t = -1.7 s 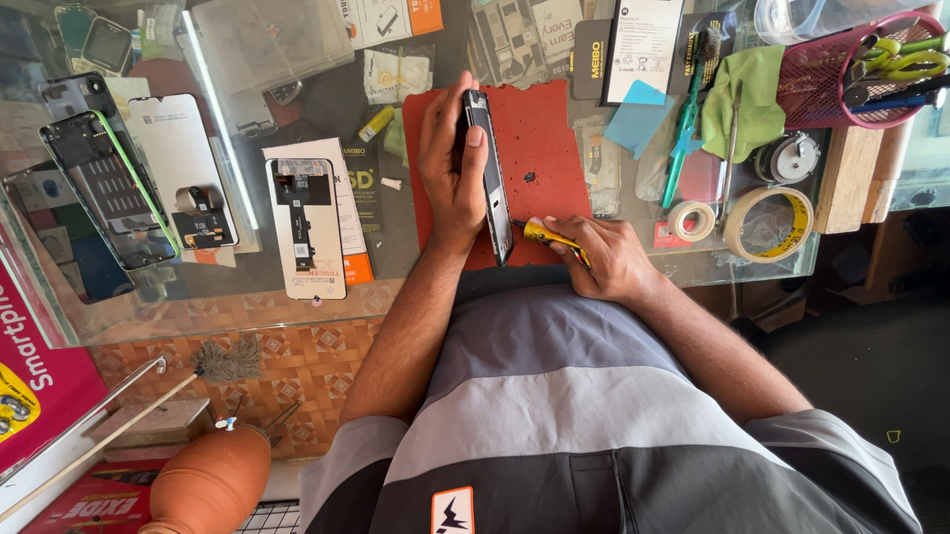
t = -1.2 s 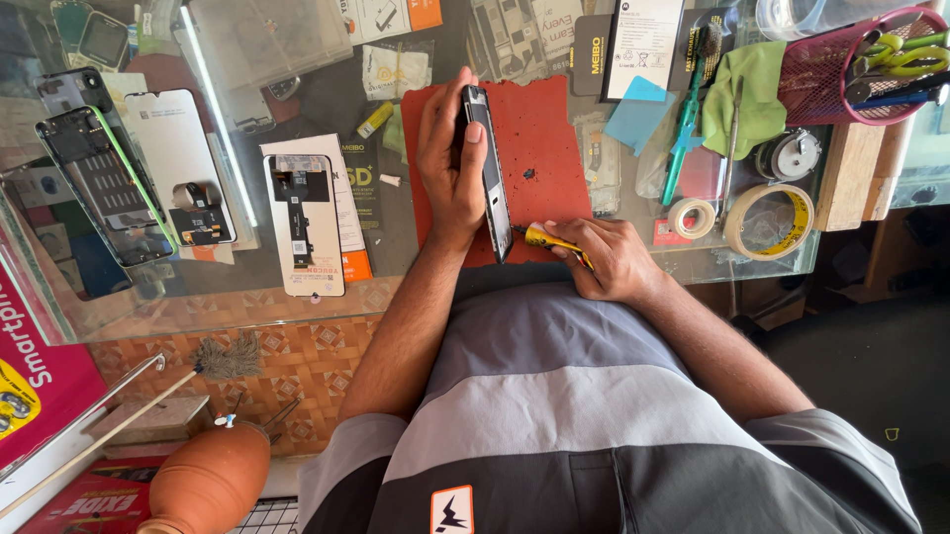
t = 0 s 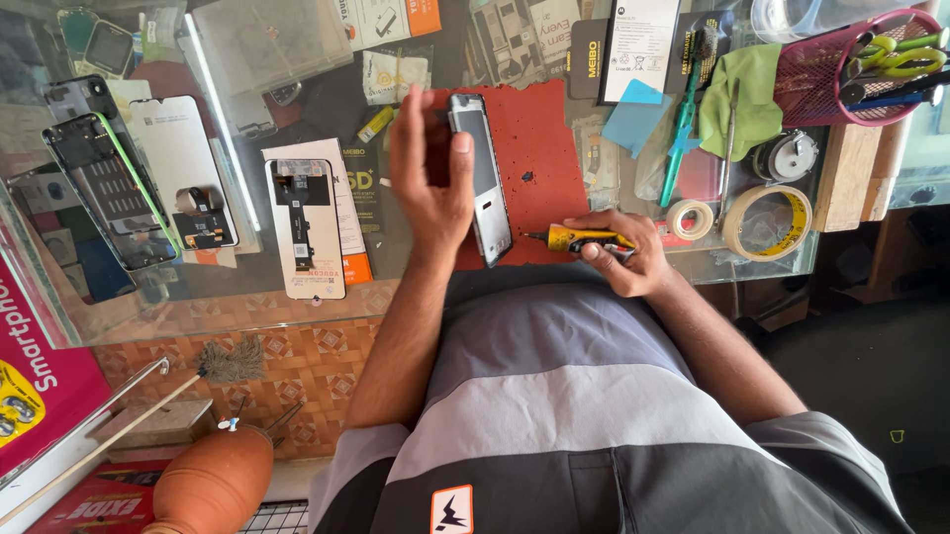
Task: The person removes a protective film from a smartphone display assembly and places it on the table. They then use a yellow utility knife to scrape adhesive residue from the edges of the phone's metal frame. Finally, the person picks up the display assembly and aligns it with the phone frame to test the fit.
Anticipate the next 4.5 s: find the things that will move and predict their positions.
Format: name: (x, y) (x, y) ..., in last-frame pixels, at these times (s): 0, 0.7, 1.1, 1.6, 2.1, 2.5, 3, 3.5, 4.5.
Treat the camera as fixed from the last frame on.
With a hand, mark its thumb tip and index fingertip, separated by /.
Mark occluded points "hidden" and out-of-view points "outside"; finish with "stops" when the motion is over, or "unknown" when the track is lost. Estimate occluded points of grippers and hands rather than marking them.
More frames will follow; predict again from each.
phone metal frame: (482, 179) (481, 175) (506, 195) stops
yellow glue tube with black nozzle: (582, 240) (589, 181) (583, 179) (581, 180) (579, 183) (581, 189) (581, 197) (582, 205) (582, 223)
left hand: (459, 139)/(422, 95) (488, 217)/(458, 198) (521, 233)/(501, 223) (525, 233)/(508, 225) (527, 232)/(507, 218) stops
right hand: (585, 246)/(574, 224) (589, 185)/(593, 164) (582, 187)/(587, 160) (580, 188)/(586, 164) (579, 191)/(584, 169) (579, 196)/(584, 176) (581, 202)/(585, 185) (582, 211)/(585, 193) (584, 229)/(586, 209)

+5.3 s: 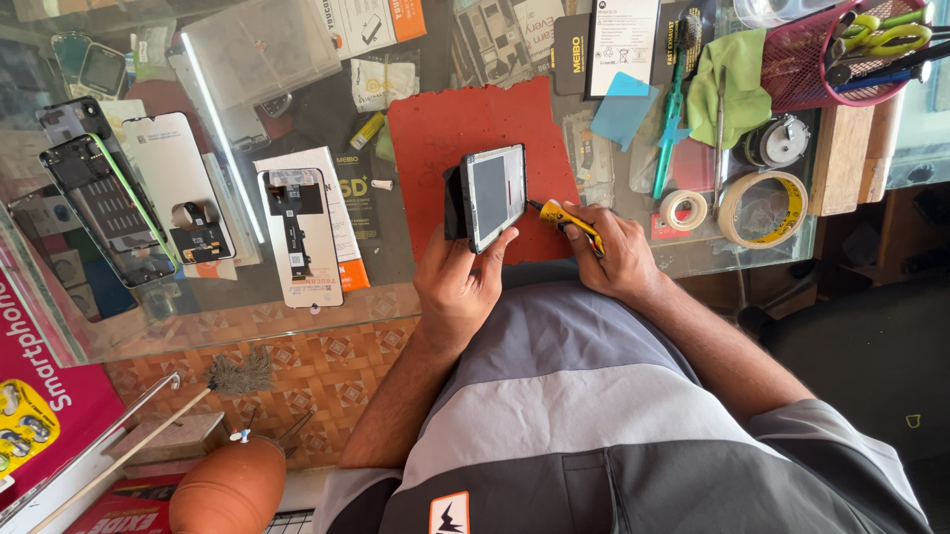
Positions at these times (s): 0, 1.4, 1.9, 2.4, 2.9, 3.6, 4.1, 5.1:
phone metal frame: (494, 194) (436, 187) (442, 201) (482, 192) (491, 202) (498, 195) stops
yellow glue tube with black nozzle: (570, 221) (590, 233) (508, 257) (588, 176) (591, 158) (539, 141) (534, 139) (533, 145)
left hand: (511, 232)/(493, 217) (399, 231)/(375, 188) (311, 224)/(387, 191) (402, 212)/(439, 194) (469, 202)/(474, 211) (491, 195)/(466, 124) stops
right hand: (573, 228)/(571, 207) (594, 236)/(575, 225) (514, 258)/(493, 252) (593, 178)/(579, 173) (588, 161)/(584, 133) (540, 149)/(541, 122) (533, 149)/(537, 122) (535, 157)/(539, 133)

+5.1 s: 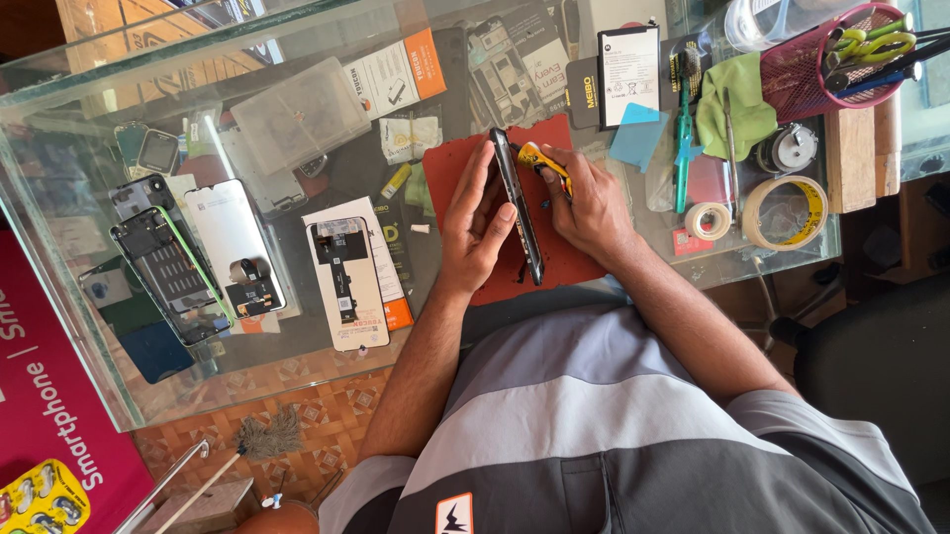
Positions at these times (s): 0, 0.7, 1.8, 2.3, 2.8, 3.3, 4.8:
yellow glue tube with black nozzle: (545, 163) (548, 174) (554, 192) (558, 201) (560, 212) (563, 223) (572, 254)
right hand: (548, 174)/(549, 152) (549, 182)/(552, 162) (557, 201)/(560, 183) (561, 209)/(563, 192) (564, 220)/(564, 203) (567, 230)/(568, 214) (574, 261)/(572, 240)

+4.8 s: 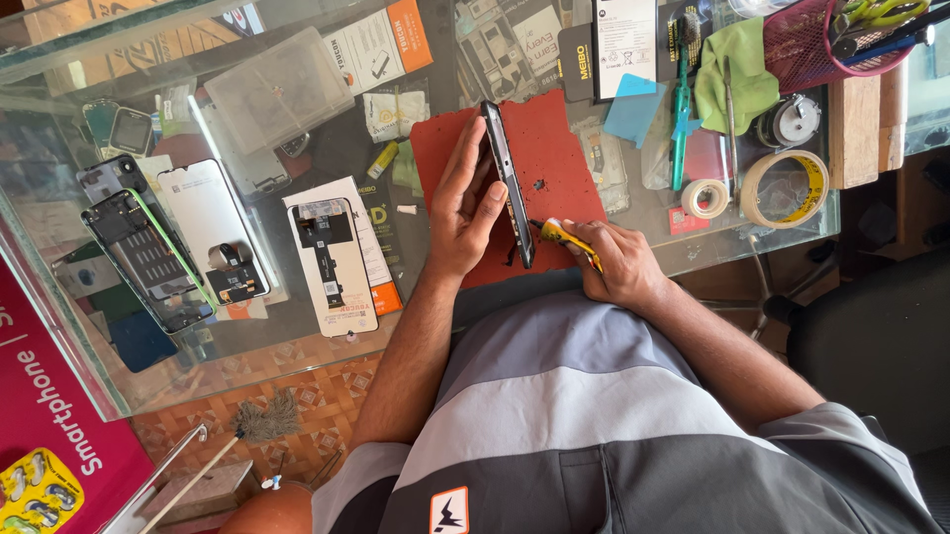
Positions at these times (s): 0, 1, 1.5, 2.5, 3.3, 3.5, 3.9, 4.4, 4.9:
phone metal frame: (508, 184) (507, 182) (500, 185) (490, 189) (490, 188) (491, 189) (479, 187) (487, 173) (488, 185)
yellow glue tube with black nozzle: (570, 240) (580, 261) (583, 214) (566, 216) (567, 214) (567, 216) (574, 202) (586, 193) (584, 195)
left hand: (500, 183)/(478, 123) (498, 181)/(476, 121) (487, 187)/(465, 130) (462, 204)/(454, 145) (463, 206)/(455, 144) (465, 204)/(457, 142) (453, 193)/(444, 142) (461, 181)/(457, 122) (470, 186)/(455, 140)
right hand: (572, 248)/(570, 226) (584, 265)/(579, 246) (585, 221)/(583, 200) (569, 220)/(562, 200) (569, 220)/(564, 198) (570, 223)/(565, 201) (573, 209)/(571, 187) (587, 205)/(585, 181) (581, 201)/(578, 177)

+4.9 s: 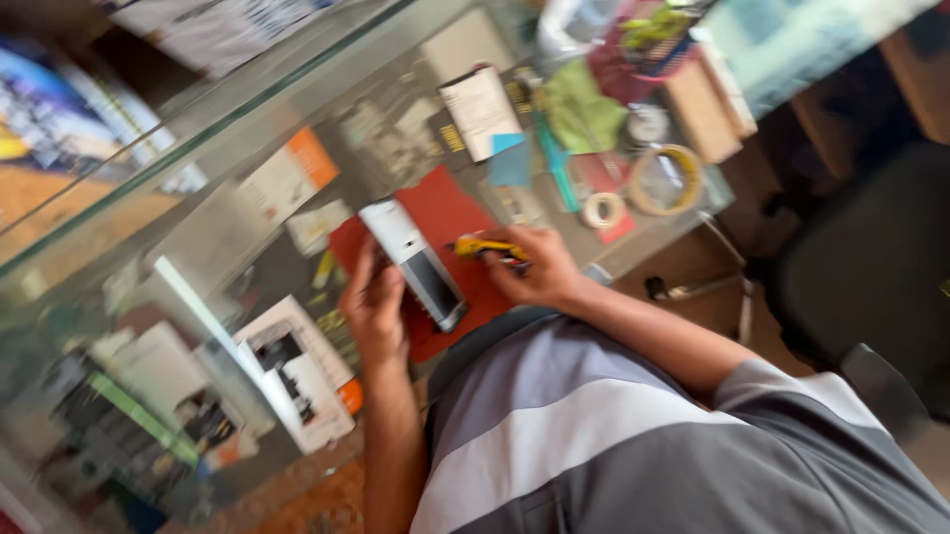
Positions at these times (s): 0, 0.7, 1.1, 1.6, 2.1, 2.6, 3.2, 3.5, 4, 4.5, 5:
phone metal frame: (413, 264) (420, 267) (421, 266) (419, 267) (386, 271) (366, 266) stops
yellow glue tube with black nozzle: (490, 248) (472, 257) (475, 258) (480, 261) (583, 172) (485, 299) (482, 294) (481, 292) (482, 289) stops
left hand: (395, 271)/(372, 236) (412, 271)/(386, 238) (411, 272)/(389, 238) (409, 273)/(390, 238) (338, 293)/(355, 254) (324, 318)/(336, 261) (335, 320)/(339, 260) stops
right hand: (490, 253)/(478, 235) (476, 262)/(465, 245) (479, 263)/(468, 246) (484, 262)/(474, 247) (571, 181)/(567, 162) (483, 303)/(476, 287) (479, 296)/(474, 282) (478, 295)/(475, 282) (480, 290)/(476, 278) stops

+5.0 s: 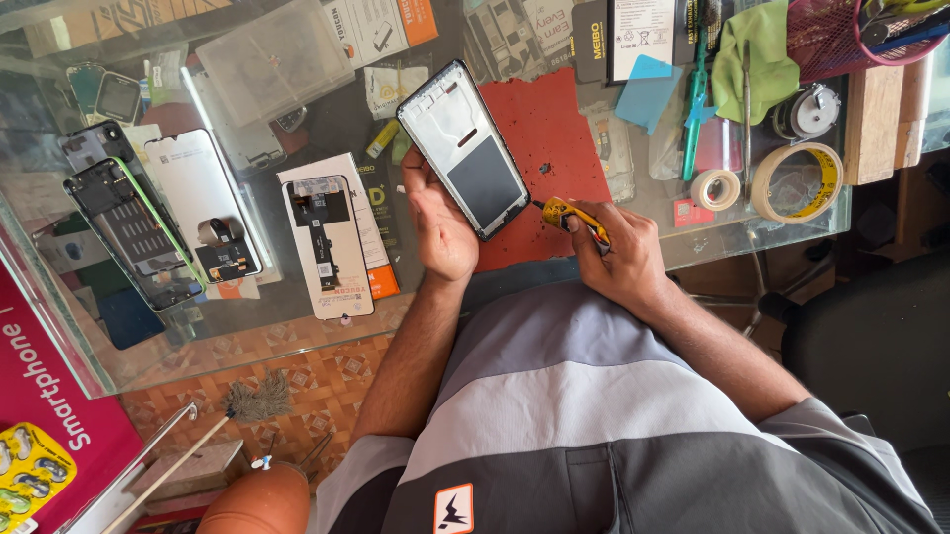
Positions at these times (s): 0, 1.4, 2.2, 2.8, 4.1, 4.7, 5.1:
phone metal frame: (463, 150) (465, 143) (478, 147) (515, 201) (508, 172) stops
yellow glue tube with black nozzle: (574, 218) (670, 162) (689, 164) (682, 174) (541, 192) (527, 176) (555, 158)
left hand: (412, 199)/(426, 133) (414, 197)/(425, 125) (396, 188)/(447, 122) (366, 187)/(498, 189) (390, 177)/(483, 119) stops
right hand: (572, 219)/(570, 203) (665, 161)/(657, 152) (695, 167)/(679, 155) (687, 174)/(671, 162) (541, 197)/(540, 169) (532, 176)/(528, 156) (560, 155)/(560, 137)

